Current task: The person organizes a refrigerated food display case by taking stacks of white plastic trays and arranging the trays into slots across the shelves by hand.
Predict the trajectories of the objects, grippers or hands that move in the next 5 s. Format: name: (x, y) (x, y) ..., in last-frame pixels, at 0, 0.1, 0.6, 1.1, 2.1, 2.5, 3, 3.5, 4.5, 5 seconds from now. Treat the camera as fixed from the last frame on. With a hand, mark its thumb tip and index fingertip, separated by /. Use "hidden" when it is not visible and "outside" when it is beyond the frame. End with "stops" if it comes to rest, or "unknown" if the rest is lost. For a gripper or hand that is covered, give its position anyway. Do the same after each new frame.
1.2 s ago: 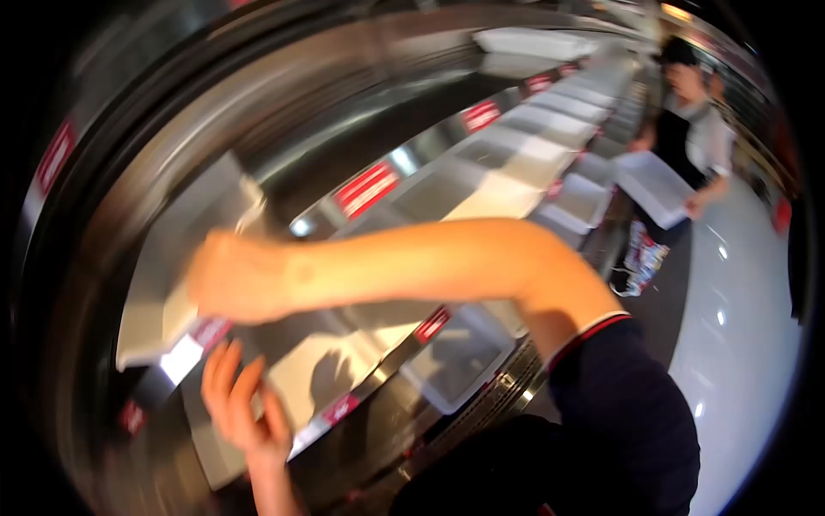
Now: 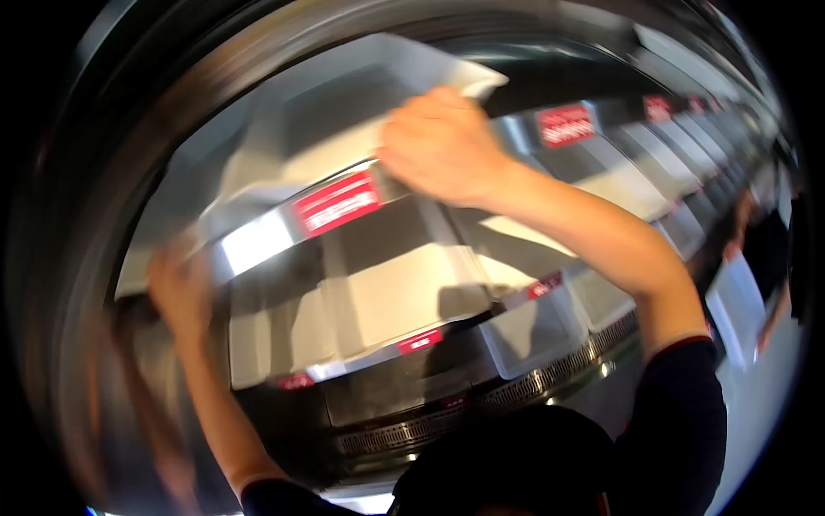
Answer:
white rectangular plastic tray: (297, 139) (303, 131) (296, 129) (295, 139) (262, 150) (262, 150) (262, 150) (262, 150) hidden hidden
left hand: (194, 249)/(185, 243) (192, 249)/(187, 245) (194, 253)/(187, 257) (196, 253)/(184, 259) (185, 240)/(161, 237) (518, 161)/(516, 126) (502, 155)/(466, 118) (543, 358)/(541, 332) (444, 451)/(413, 435) outside
right hand: (385, 155)/(401, 146) (389, 164)/(404, 158) (371, 170)/(397, 165) (373, 176)/(385, 170) (638, 479)/(635, 480) (635, 435)/(632, 439) (634, 443)/(632, 446) (648, 439)/(645, 440) outside outside

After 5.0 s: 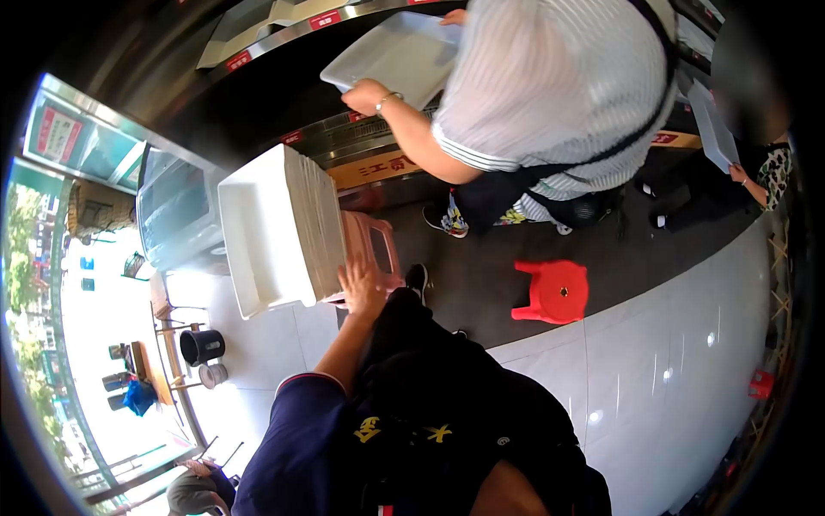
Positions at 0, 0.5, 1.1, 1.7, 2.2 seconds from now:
left hand: (381, 282)/(371, 259) (320, 274)/(302, 262) stops
right hand: (530, 371)/(526, 372) (530, 360)/(528, 361) (510, 344)/(511, 346) (507, 356)/(506, 359) (502, 355)/(501, 356)

